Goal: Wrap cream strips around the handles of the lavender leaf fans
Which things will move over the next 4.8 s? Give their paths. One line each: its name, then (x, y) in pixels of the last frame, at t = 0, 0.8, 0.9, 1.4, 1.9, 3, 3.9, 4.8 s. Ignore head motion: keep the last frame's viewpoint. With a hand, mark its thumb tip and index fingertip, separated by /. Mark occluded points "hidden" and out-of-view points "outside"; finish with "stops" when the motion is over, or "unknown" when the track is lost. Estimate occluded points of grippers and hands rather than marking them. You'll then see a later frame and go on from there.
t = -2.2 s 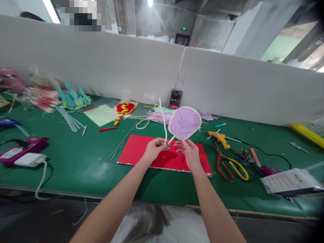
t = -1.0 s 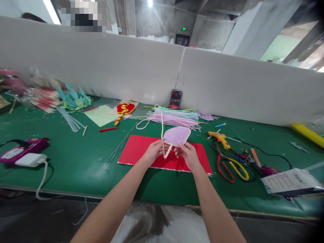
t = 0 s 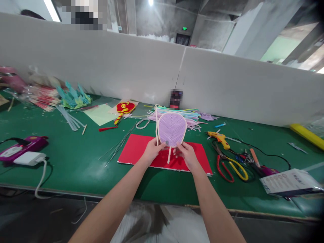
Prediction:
lavender leaf fan: (172, 130) (171, 128) (170, 128) (169, 128) (171, 128) (170, 130) (174, 133) (181, 141)
cream pipe cleaner strip: (156, 125) (155, 125) (153, 125) (153, 126) (156, 126) (155, 123) (157, 125) (162, 128)
left hand: (167, 143)/(166, 141) (167, 142)/(165, 141) (167, 142)/(165, 141) (167, 143)/(165, 141) (167, 144)/(166, 142) (167, 144)/(167, 142) (168, 143)/(166, 142) (171, 148)/(172, 148)
right hand: (178, 144)/(175, 146) (170, 151)/(169, 150) (170, 151)/(169, 151) (170, 149)/(170, 152) (171, 149)/(171, 151) (175, 145)/(173, 146) (174, 146)/(173, 144) (180, 145)/(175, 139)

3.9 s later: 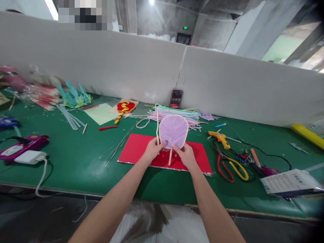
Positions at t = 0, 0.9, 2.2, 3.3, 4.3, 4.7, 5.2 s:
lavender leaf fan: (174, 132) (181, 141) (175, 137) (175, 137) (178, 136) (180, 145) (177, 140)
cream pipe cleaner strip: (157, 125) (162, 128) (159, 126) (161, 126) (161, 126) (164, 130) (162, 126)
left hand: (168, 142)/(166, 142) (171, 148)/(172, 147) (164, 139)/(165, 140) (166, 141)/(166, 142) (166, 142)/(166, 144) (173, 150)/(173, 153) (163, 138)/(166, 140)
right hand: (174, 146)/(173, 143) (180, 144)/(175, 139) (181, 142)/(181, 136) (182, 141)/(182, 134) (189, 140)/(180, 137) (176, 147)/(173, 142) (187, 140)/(187, 143)

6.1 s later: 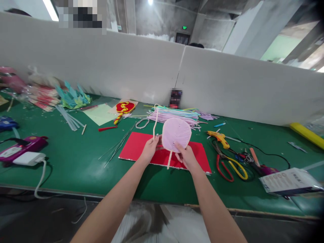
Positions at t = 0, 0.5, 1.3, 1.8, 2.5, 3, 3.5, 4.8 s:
lavender leaf fan: (176, 136) (195, 130) (195, 130) (199, 131) (198, 130) (198, 130) (200, 136) (202, 142)
cream pipe cleaner strip: (156, 122) (164, 129) (174, 132) (167, 131) (160, 129) stops
left hand: (160, 135)/(164, 136) (169, 142)/(172, 152) (171, 147)/(171, 157) (163, 138)/(171, 148) (170, 146)/(169, 146) stops
right hand: (176, 144)/(174, 148) (189, 138)/(185, 136) (189, 137)/(184, 137) (191, 137)/(187, 137) (190, 138)/(187, 137) (190, 138)/(186, 137) (174, 146)/(175, 139) (171, 151)/(173, 150)

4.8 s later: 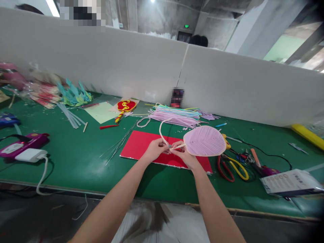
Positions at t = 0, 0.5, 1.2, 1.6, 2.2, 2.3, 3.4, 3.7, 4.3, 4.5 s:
lavender leaf fan: (204, 142) (206, 142) (205, 143) (206, 144) (206, 142) (209, 140) (233, 157) (227, 155) (217, 154) (217, 154)
cream pipe cleaner strip: (160, 127) (162, 126) (163, 127) (162, 127) (166, 124) (155, 127) (188, 128) (184, 130) (150, 176) (157, 171)
left hand: (170, 146)/(168, 146) (170, 146)/(168, 145) (170, 146)/(168, 146) (171, 145)/(168, 144) (170, 144)/(178, 141) (171, 144)/(180, 140) (181, 137)/(186, 130) (177, 138)/(181, 135) (176, 136)/(177, 137) (169, 132)/(176, 129)
right hand: (173, 150)/(174, 149) (173, 150)/(175, 149) (172, 150)/(174, 149) (173, 150)/(175, 149) (177, 147)/(181, 146) (179, 145)/(184, 145) (191, 130)/(195, 130) (186, 132)/(189, 133) (180, 136)/(183, 137) (181, 136)/(184, 137)

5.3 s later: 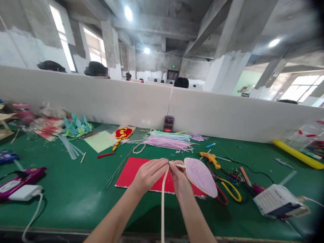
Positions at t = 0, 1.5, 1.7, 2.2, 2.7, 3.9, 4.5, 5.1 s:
lavender leaf fan: (200, 177) (205, 178) (204, 179) (206, 181) (206, 181) (209, 184) (203, 177) (204, 185)
cream pipe cleaner strip: (163, 201) (158, 200) (158, 200) (161, 201) (160, 200) (169, 151) (154, 144) (151, 143)
left hand: (163, 172)/(170, 168) (161, 171)/(166, 168) (162, 172)/(167, 169) (164, 173)/(168, 170) (164, 173)/(168, 170) (163, 164)/(165, 164) stops

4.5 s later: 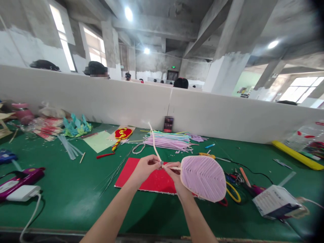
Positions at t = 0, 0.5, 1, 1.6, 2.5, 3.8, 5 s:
lavender leaf fan: (202, 178) (203, 185) (204, 193) (203, 190) (203, 191) (204, 193) (198, 186)
cream pipe cleaner strip: (154, 144) (151, 143) (136, 135) (139, 203) (133, 203) (134, 200) (163, 157)
left hand: (162, 163)/(161, 164) (163, 163)/(162, 165) (161, 165)/(161, 165) (162, 170)/(163, 170) (160, 170)/(162, 170) (159, 170)/(163, 170) (159, 170)/(160, 168)
right hand: (166, 167)/(169, 168) (166, 167)/(170, 169) (166, 168)/(169, 170) (169, 167)/(171, 168) (166, 166)/(168, 167) (166, 169)/(168, 169) (163, 177)/(164, 176)

